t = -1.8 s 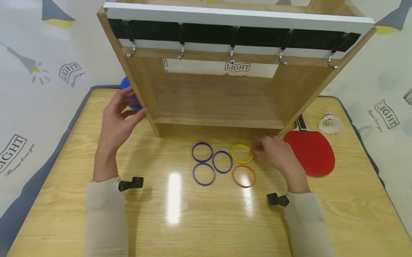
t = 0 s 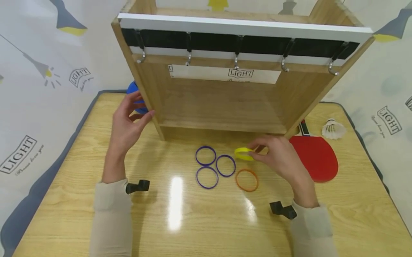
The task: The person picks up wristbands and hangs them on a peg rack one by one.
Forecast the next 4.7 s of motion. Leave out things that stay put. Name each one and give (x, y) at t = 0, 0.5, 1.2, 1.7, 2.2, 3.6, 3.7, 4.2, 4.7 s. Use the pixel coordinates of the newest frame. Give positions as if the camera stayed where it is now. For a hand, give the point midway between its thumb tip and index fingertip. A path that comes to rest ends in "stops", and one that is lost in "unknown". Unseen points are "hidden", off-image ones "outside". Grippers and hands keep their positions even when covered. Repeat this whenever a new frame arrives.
yellow wristband: (245, 153) (174, 120) (147, 70) stops
orange wristband: (247, 180) (247, 180) (247, 180) (247, 180) (247, 180) (247, 180) (247, 180) (249, 178) (251, 160)
right hand: (247, 152) (193, 117) (170, 76) (172, 79) (186, 88) (252, 168) (252, 170) (252, 167) (253, 156)

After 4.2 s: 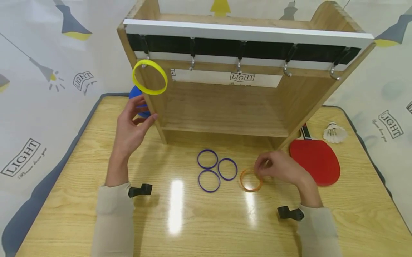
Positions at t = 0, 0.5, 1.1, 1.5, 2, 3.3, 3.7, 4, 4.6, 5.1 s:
orange wristband: (251, 181) (253, 163) (249, 164) (246, 156) (201, 101) (193, 79) stops
right hand: (254, 170) (255, 159) (252, 163) (250, 155) (220, 103) (216, 87) (242, 107) (244, 132) (235, 159) (235, 162)

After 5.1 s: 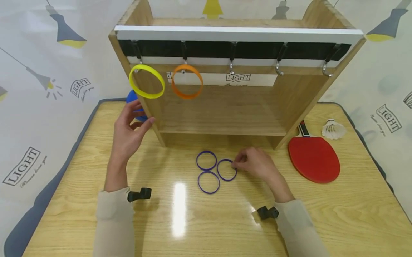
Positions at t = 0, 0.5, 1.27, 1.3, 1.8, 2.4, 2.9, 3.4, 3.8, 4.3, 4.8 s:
blue wristband: (227, 170) (233, 162) (234, 162) (234, 162) (232, 159) (232, 98) (231, 80) stops
right hand: (233, 162) (235, 154) (235, 161) (235, 161) (233, 156) (246, 101) (246, 86) (245, 88) (244, 89) (248, 99) (223, 157)

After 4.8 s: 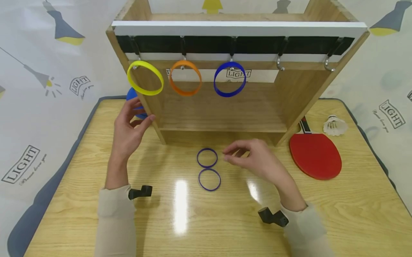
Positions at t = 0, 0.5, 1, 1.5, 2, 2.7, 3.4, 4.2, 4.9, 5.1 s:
blue wristband: (209, 179) (209, 179) (209, 179) (219, 171) (230, 164) (231, 160) (281, 76) (275, 80) stops
right hand: (223, 155) (217, 170) (216, 171) (221, 163) (228, 161) (231, 158) (296, 79) (273, 102) (215, 158) (215, 156)

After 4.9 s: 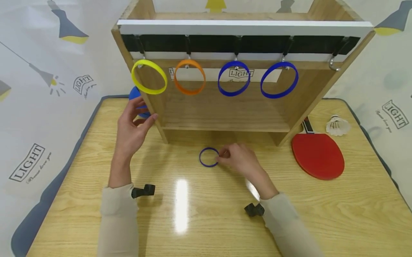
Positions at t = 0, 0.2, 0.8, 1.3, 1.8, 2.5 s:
blue wristband: (209, 157) (209, 157) (218, 166) (235, 164) (233, 169) (318, 99)
right hand: (217, 157) (217, 156) (220, 156) (233, 160) (235, 168) (327, 103)

